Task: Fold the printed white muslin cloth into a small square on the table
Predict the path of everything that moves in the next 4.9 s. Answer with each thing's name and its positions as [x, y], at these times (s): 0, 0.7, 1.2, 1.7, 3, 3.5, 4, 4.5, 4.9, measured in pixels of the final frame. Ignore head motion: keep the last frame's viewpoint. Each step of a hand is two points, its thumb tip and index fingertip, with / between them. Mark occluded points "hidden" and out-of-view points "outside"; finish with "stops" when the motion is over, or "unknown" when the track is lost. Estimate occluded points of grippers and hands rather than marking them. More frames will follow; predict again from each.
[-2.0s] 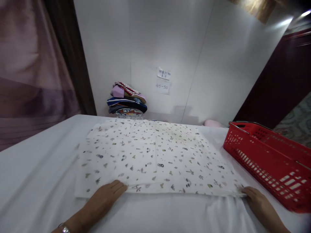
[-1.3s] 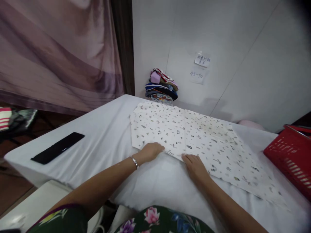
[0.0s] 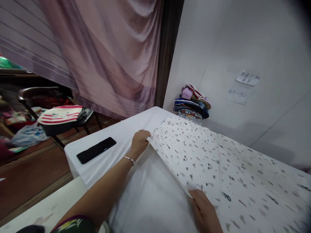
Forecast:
printed white muslin cloth: [221, 168] [212, 164] [203, 160] [196, 155] [200, 156] [204, 162] [211, 164] [211, 161] [212, 158]
left hand: [146, 139]/[151, 137] [137, 147]/[143, 143] [143, 140]/[142, 145] [139, 140]/[138, 144] [136, 144]/[138, 144] [136, 143]/[137, 142] [135, 142]/[136, 141] [133, 141]/[134, 140] [132, 141]/[133, 140]
right hand: [192, 200]/[186, 193] [170, 182]/[164, 177] [142, 149]/[141, 147] [148, 131]/[146, 131] [149, 164]/[145, 157] [165, 177]/[162, 175] [172, 148]/[172, 149] [176, 142]/[175, 144] [181, 139]/[181, 141]

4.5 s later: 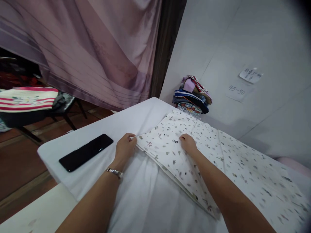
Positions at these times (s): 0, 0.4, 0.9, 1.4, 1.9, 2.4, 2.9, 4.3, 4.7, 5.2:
printed white muslin cloth: [224, 162] [223, 159] [224, 156] [223, 154] [219, 154] [220, 161] [220, 162] [220, 160] [222, 161] [220, 159]
left hand: [135, 139]/[135, 138] [134, 139]/[134, 138] [134, 139]/[133, 138] [134, 140]/[133, 138] [134, 141]/[134, 139] [134, 141]/[134, 137] [131, 138]/[131, 134] [137, 130]/[138, 132] [158, 128]/[155, 127] [157, 127]/[155, 126]
right hand: [181, 139]/[180, 141] [186, 135]/[184, 138] [190, 132]/[188, 133] [193, 132]/[192, 132] [188, 136]/[186, 136] [171, 176]/[169, 174] [171, 180]/[165, 177] [153, 215]/[150, 185] [152, 214]/[149, 184] [149, 212]/[148, 184]

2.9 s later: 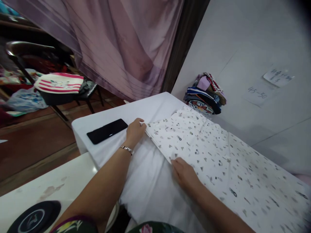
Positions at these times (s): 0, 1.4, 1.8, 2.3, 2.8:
left hand: [143, 125]/[143, 122] [149, 119]/[149, 120] [167, 120]/[164, 119] [167, 119]/[165, 119] [167, 116]/[164, 114]
right hand: [175, 167]/[170, 164] [157, 191]/[156, 167] [156, 190]/[155, 166] [153, 189]/[154, 167] [152, 191]/[154, 167]

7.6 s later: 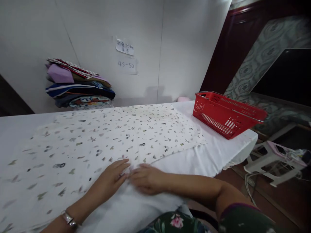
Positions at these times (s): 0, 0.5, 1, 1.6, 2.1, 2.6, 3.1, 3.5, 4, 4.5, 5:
printed white muslin cloth: [119, 133] [130, 137] [130, 137] [132, 136] [132, 136] [132, 138] [132, 138] [137, 138] stops
left hand: [128, 174]/[130, 165] [139, 170]/[140, 169] [137, 168]/[140, 166] [142, 170]/[144, 169] [143, 166]/[145, 167] [144, 170]/[146, 173] [145, 172]/[146, 174] [146, 173]/[145, 174] [147, 173]/[147, 173] [141, 174]/[141, 173] [127, 183]/[128, 186]
right hand: [137, 190]/[132, 187] [170, 155]/[166, 155] [167, 153]/[164, 154] [167, 153]/[164, 156] [166, 157]/[162, 157] [170, 158]/[168, 161] [170, 160]/[168, 162] [163, 163]/[157, 161] [159, 166]/[151, 165] [152, 167]/[148, 168] [152, 168]/[146, 168]

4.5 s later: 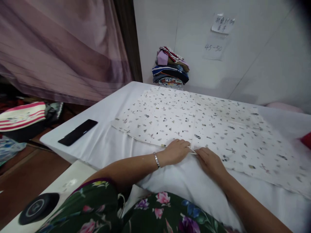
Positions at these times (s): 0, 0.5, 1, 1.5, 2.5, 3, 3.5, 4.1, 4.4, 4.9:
printed white muslin cloth: [195, 122] [196, 120] [196, 123] [196, 122] [192, 121] [188, 109] [191, 113] stops
left hand: [187, 152]/[187, 152] [175, 150]/[175, 152] [173, 149]/[174, 150] [164, 148]/[164, 150] [173, 147]/[173, 151] unknown
right hand: [199, 155]/[194, 153] [198, 155]/[192, 152] [183, 151]/[180, 151] [183, 152]/[177, 148] [185, 151]/[183, 150] [258, 169]/[252, 164] [299, 188]/[287, 179] [295, 189]/[278, 176] [260, 177]/[250, 168] [256, 172]/[251, 171]

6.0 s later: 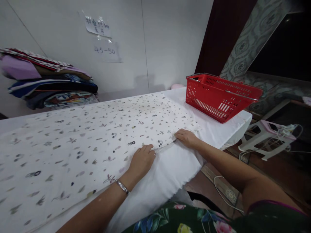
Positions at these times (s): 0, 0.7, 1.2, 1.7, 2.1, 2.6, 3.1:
left hand: [153, 155]/[154, 156] [151, 147]/[152, 150] [153, 152]/[155, 154] [155, 156]/[156, 159] [156, 155]/[157, 159] [157, 155]/[157, 158] [157, 155]/[161, 156]
right hand: [178, 137]/[175, 139] [178, 140]/[173, 139] [181, 137]/[178, 138] [186, 140]/[184, 142] [185, 141]/[184, 143] [178, 145]/[177, 147] [179, 145]/[176, 146]

